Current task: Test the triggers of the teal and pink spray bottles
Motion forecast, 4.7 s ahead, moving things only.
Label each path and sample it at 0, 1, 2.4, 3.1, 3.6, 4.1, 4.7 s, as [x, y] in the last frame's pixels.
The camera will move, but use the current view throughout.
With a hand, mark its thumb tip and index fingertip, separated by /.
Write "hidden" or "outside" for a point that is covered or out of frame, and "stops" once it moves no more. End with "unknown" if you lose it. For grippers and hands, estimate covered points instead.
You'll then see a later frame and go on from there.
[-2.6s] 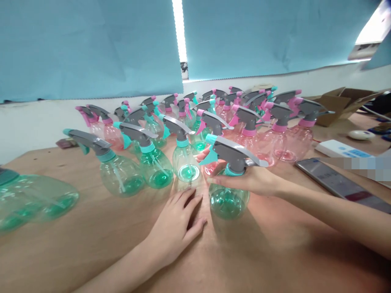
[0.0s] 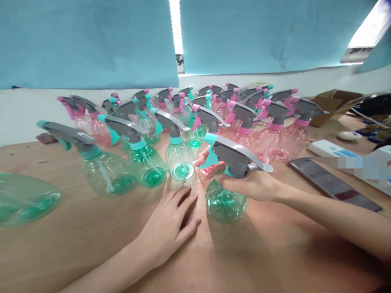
green spray bottle with teal trigger: [229, 185] [230, 187] [230, 187] [230, 187] [231, 187] [205, 200] [33, 248]
left hand: [197, 216]/[199, 196] [197, 217]/[199, 196] [196, 217]/[199, 196] [197, 217]/[199, 196] [196, 217]/[200, 196] [198, 237]/[190, 193] [71, 251]/[49, 222]
right hand: [218, 180]/[203, 167] [218, 180]/[198, 157] [218, 179]/[215, 176] [223, 179]/[227, 181] [222, 181]/[205, 170] [186, 190]/[165, 169] outside/[13, 214]

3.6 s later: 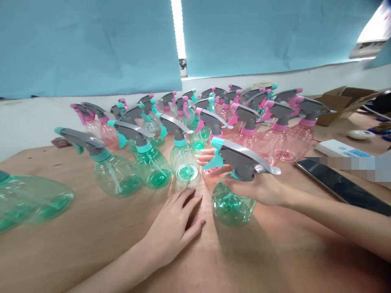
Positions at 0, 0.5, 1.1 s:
green spray bottle with teal trigger: [236, 188] [210, 200] [54, 243]
left hand: [201, 217]/[205, 196] [203, 237]/[195, 193] [86, 247]/[67, 220]
right hand: [227, 182]/[209, 172] [191, 191]/[171, 171] [9, 276]/[38, 211]

